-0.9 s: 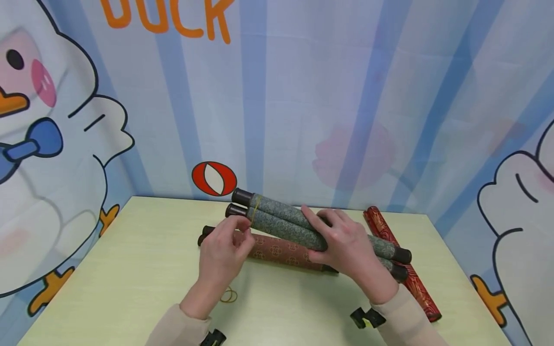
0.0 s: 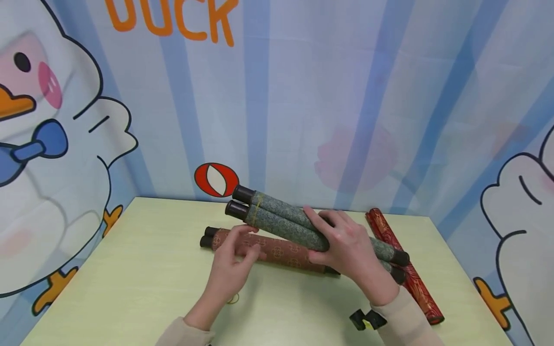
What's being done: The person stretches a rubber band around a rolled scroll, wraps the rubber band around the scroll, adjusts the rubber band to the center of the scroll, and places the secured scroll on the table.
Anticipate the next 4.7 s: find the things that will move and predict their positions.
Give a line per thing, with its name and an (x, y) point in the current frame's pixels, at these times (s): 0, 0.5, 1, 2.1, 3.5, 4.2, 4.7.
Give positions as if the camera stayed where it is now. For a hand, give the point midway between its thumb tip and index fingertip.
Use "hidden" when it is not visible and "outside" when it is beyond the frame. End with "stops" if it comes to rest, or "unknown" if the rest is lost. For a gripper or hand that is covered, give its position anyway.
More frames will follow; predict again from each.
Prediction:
yellow rubber band: (255, 209) (257, 211) (256, 214) (254, 223) hidden hidden hidden
right hand: (302, 226) (304, 226) (302, 229) (298, 235) stops

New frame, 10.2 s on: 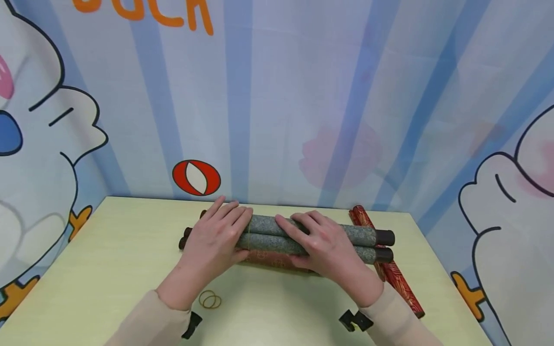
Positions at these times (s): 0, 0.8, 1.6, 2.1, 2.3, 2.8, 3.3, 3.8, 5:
gray-green patterned scroll: (294, 237) (294, 239) (291, 243) (289, 241) (290, 242) (291, 245) (287, 243) (289, 243) (269, 235)
right hand: (282, 234) (282, 235) (278, 240) (279, 236) (280, 237) (279, 240) (278, 239) (279, 238) (295, 232)

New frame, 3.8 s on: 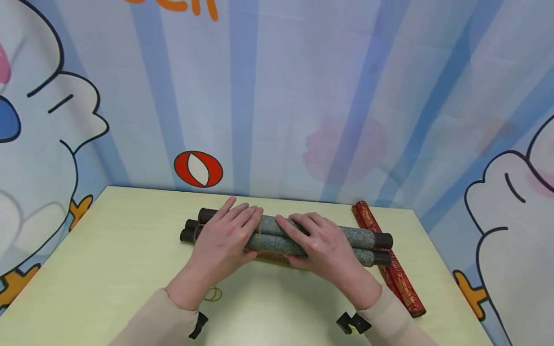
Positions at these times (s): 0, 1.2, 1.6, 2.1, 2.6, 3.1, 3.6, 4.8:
gray-green patterned scroll: (292, 238) (271, 230) (274, 231) (270, 231) (269, 233) (265, 233) (265, 232) (260, 230)
yellow rubber band: (261, 234) hidden (243, 227) (243, 227) (244, 226) (244, 229) (245, 231) hidden
left hand: (259, 228) (248, 222) (244, 222) (247, 223) (243, 224) (253, 227) (247, 226) (253, 225)
right hand: (281, 233) (298, 228) (299, 229) (294, 232) (293, 232) (290, 233) (291, 232) (285, 230)

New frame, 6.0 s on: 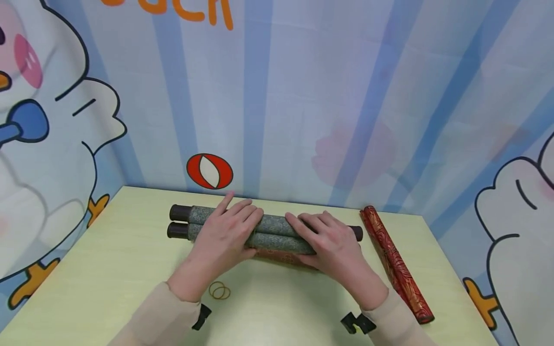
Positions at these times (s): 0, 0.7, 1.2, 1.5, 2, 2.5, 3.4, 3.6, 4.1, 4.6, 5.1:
gray-green patterned scroll: (266, 233) (267, 231) (265, 231) (265, 234) (260, 232) (265, 233) (268, 233) (266, 234) (285, 234) (316, 232) (348, 243)
yellow rubber band: hidden hidden hidden (260, 232) (260, 232) (261, 232) hidden hidden (286, 232) (316, 231) (347, 240)
left hand: (260, 228) (257, 227) (264, 226) (256, 228) (263, 228) (261, 229) (274, 228) (270, 229) (264, 228) (263, 236) (264, 244)
right hand: (290, 232) (291, 230) (289, 229) (290, 232) (286, 232) (289, 232) (290, 233) (289, 234) (304, 238) (330, 242) (356, 253)

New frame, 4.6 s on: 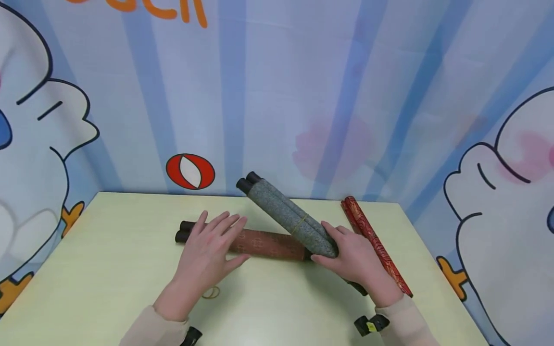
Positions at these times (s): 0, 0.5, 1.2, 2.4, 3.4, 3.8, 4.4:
gray-green patterned scroll: (300, 225) (331, 234) (340, 239) stops
yellow rubber band: (300, 224) (330, 231) (338, 232) (339, 235) stops
left hand: (249, 233) (251, 240) (252, 244) (243, 247) (216, 262) (216, 271) (215, 278)
right hand: (314, 234) (339, 243) (348, 248) (342, 248) (293, 240) (276, 249) (267, 261)

